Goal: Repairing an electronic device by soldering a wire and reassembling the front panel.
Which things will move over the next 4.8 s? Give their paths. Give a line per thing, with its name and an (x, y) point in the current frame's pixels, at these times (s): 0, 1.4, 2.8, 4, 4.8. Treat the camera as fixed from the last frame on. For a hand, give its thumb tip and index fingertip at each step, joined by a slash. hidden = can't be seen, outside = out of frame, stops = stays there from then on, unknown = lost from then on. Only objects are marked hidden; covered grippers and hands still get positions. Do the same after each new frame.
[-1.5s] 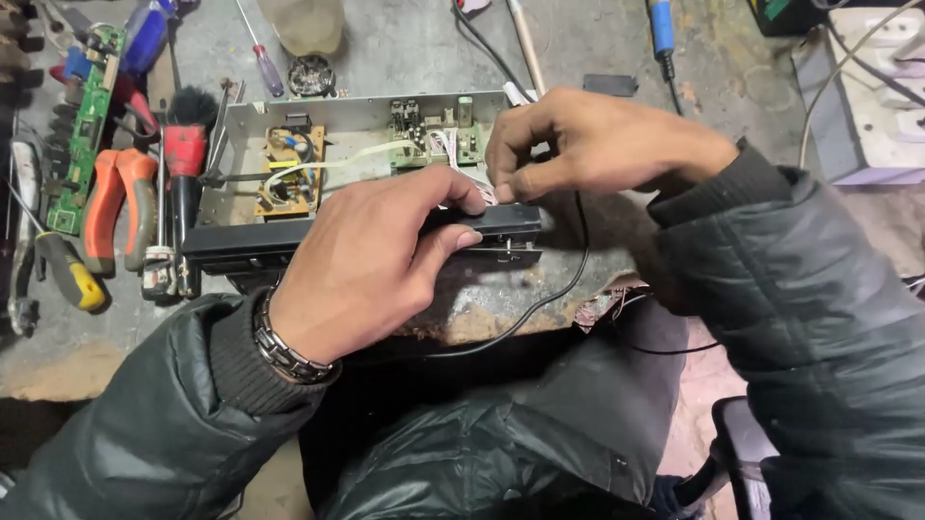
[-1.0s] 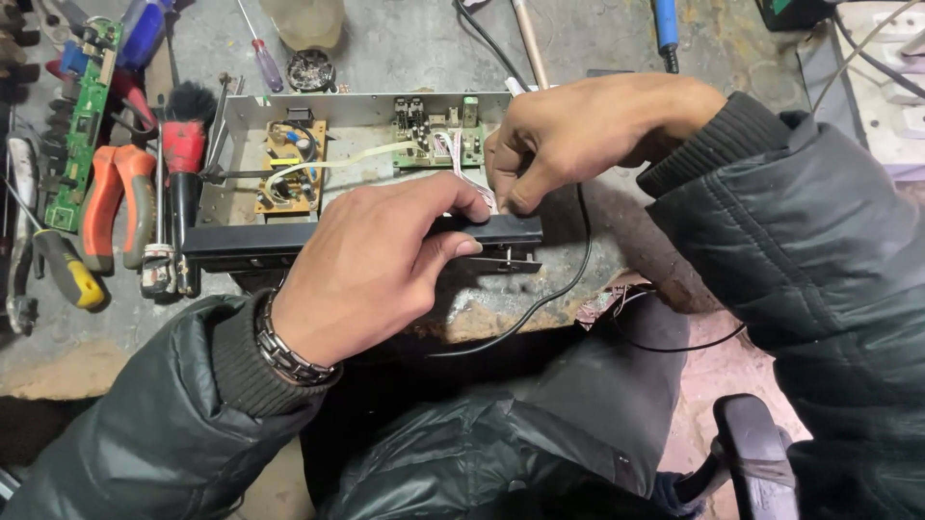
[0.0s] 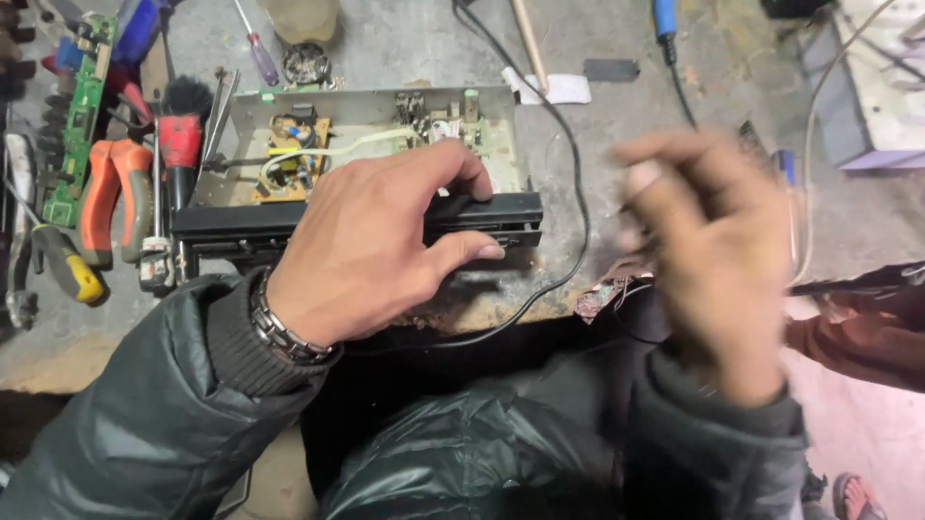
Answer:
open metal set-top box with black front panel: (357, 159) (358, 171) (367, 175) stops
left hand: (496, 246)/(470, 200) (404, 232)/(408, 212) (470, 252)/(440, 198) (498, 232)/(455, 230) (500, 236)/(465, 234)
right hand: (628, 171)/(625, 153) (512, 239)/(542, 246) (521, 237)/(569, 218) (534, 226)/(528, 182) (532, 221)/(531, 193)

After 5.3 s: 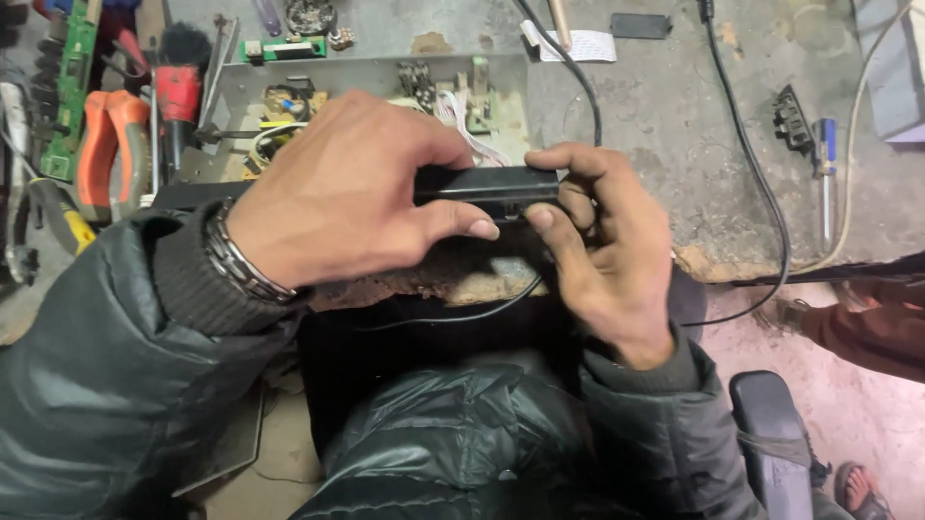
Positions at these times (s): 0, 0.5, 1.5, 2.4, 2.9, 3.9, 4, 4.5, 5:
open metal set-top box with black front panel: (370, 133) (368, 134) (396, 127) (403, 124) (394, 114) (398, 116) (395, 112) (396, 113) (389, 110)
thin metal pin tool: hidden hidden (578, 209) (566, 205) (571, 184) (564, 184) (561, 178) (556, 174) (556, 172)
left hand: (502, 228)/(421, 201) (496, 211)/(485, 173) (509, 193)/(495, 162) (526, 201)/(528, 130) (527, 161)/(534, 153) (532, 168)/(531, 151) (529, 163)/(532, 148) (529, 164)/(528, 136) (520, 158)/(522, 137)
right hand: (538, 201)/(538, 165) (548, 207)/(564, 137) (607, 211)/(604, 213) (598, 200)/(590, 199) (582, 204)/(587, 201) (567, 195)/(582, 220) (566, 189)/(576, 212) (568, 189)/(568, 205) (567, 190)/(570, 195)

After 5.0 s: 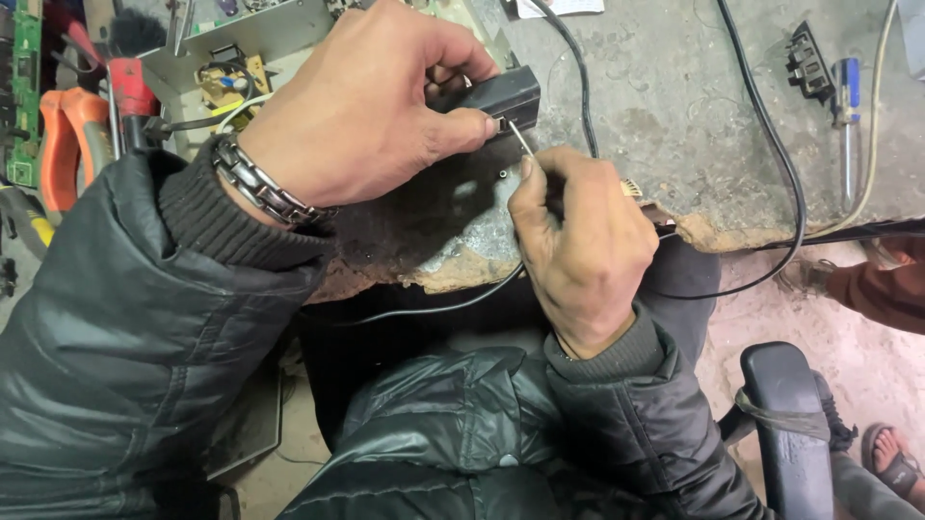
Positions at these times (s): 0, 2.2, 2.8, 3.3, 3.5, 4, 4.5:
open metal set-top box with black front panel: (330, 84) (296, 58) (298, 55) stops
blue and grey soldering iron: hidden outside (706, 186) (618, 261) (612, 260) stops
left hand: (481, 127)/(484, 104) (458, 96)/(456, 87) (460, 91)/(456, 86) (460, 88)/(458, 80) (459, 89)/(461, 83) (466, 96)/(459, 78) (466, 99)/(459, 84)
right hand: (535, 160)/(539, 166) outside (746, 292)/(770, 206) (670, 352)/(677, 287) (664, 348)/(670, 284) (676, 349)/(673, 284) (667, 357)/(664, 289)

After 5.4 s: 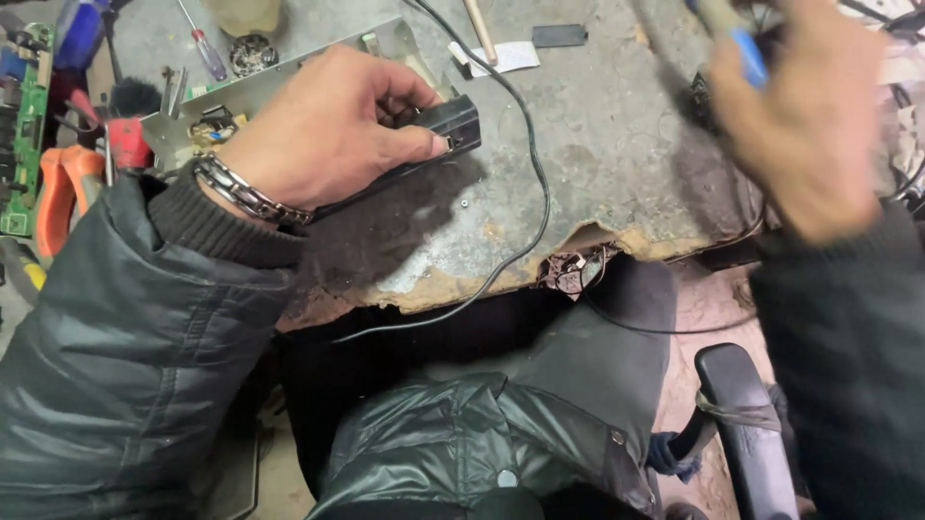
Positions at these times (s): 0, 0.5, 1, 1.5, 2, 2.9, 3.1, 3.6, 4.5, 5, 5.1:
thin metal pin tool: hidden hidden hidden hidden (476, 138) (474, 146) (474, 152) (476, 155) stops
blue and grey soldering iron: (718, 17) (680, 28) (620, 45) stops
left hand: (442, 146)/(434, 125) (441, 141)/(440, 127) (439, 134)/(437, 119) (438, 134)/(439, 121) (444, 135)/(447, 123) (449, 142)/(447, 130) (448, 143)/(449, 133) (447, 156)/(450, 142) (443, 167)/(450, 152) (444, 160)/(451, 147) (442, 159)/(453, 147)
right hand: (715, 12)/outside (610, 28)/outside (453, 178)/(456, 159) (499, 179)/(490, 146) (489, 143)/(499, 137) (481, 155)/(490, 158) (476, 154)/(484, 170) (480, 162)/(485, 175) (476, 175)/(479, 179) (475, 167)/(481, 174) (475, 169)/(489, 164)

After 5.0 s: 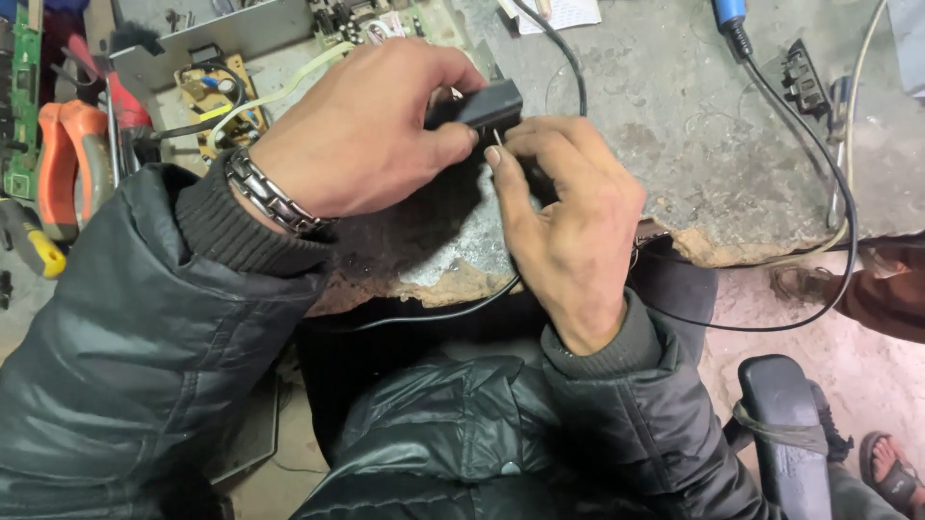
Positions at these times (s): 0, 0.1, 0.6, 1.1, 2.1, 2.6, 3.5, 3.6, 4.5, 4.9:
open metal set-top box with black front panel: (303, 90) (306, 89) (303, 88) (280, 103) (304, 126) (304, 114) (297, 122) (292, 125) (287, 114) (290, 109)
left hand: (463, 133)/(472, 116) (460, 130)/(475, 116) (465, 133)/(474, 112) (433, 150)/(412, 161) (410, 159)/(409, 208) (401, 159)/(412, 177) (388, 178)/(384, 219) (392, 186)/(384, 216) (425, 201)/(415, 177) (429, 204)/(428, 186)
right hand: (499, 144)/(504, 152) (498, 146)/(515, 142) (503, 144)/(514, 165) (500, 176)/(509, 192) (515, 196)/(519, 213) (545, 209)/(539, 189) (521, 203)/(538, 178) (524, 210)/(535, 182) (479, 194)/(490, 146) (482, 195)/(492, 155)

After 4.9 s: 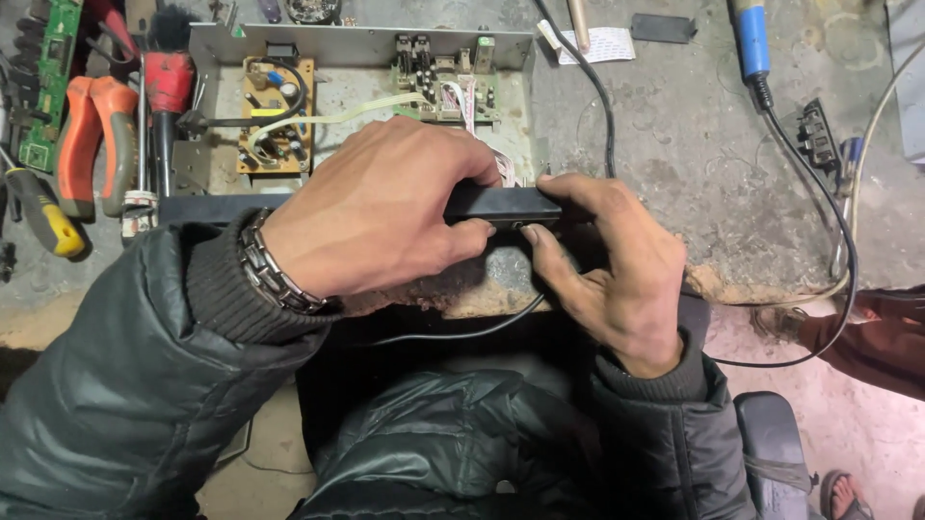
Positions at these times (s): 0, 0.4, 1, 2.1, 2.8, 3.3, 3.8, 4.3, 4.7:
open metal set-top box with black front panel: (358, 123) (353, 116) (328, 115) (332, 153) (333, 156) (332, 156) (334, 157) (327, 153) (327, 155)
left hand: (480, 226)/(478, 208) (466, 214)/(468, 187) (454, 208)/(450, 188) (468, 248)/(441, 272) (456, 233)/(441, 274) (463, 238)/(441, 274) (461, 238)/(438, 277) (463, 239)/(440, 275) (444, 227)/(434, 276)
right hand: (534, 223)/(550, 187) (547, 217)/(573, 148) (535, 210)/(539, 205) (504, 238)/(513, 207) (506, 234)/(529, 225) (504, 238)/(520, 227) (507, 242)/(521, 226) (506, 246)/(517, 211) (551, 200)/(553, 202)

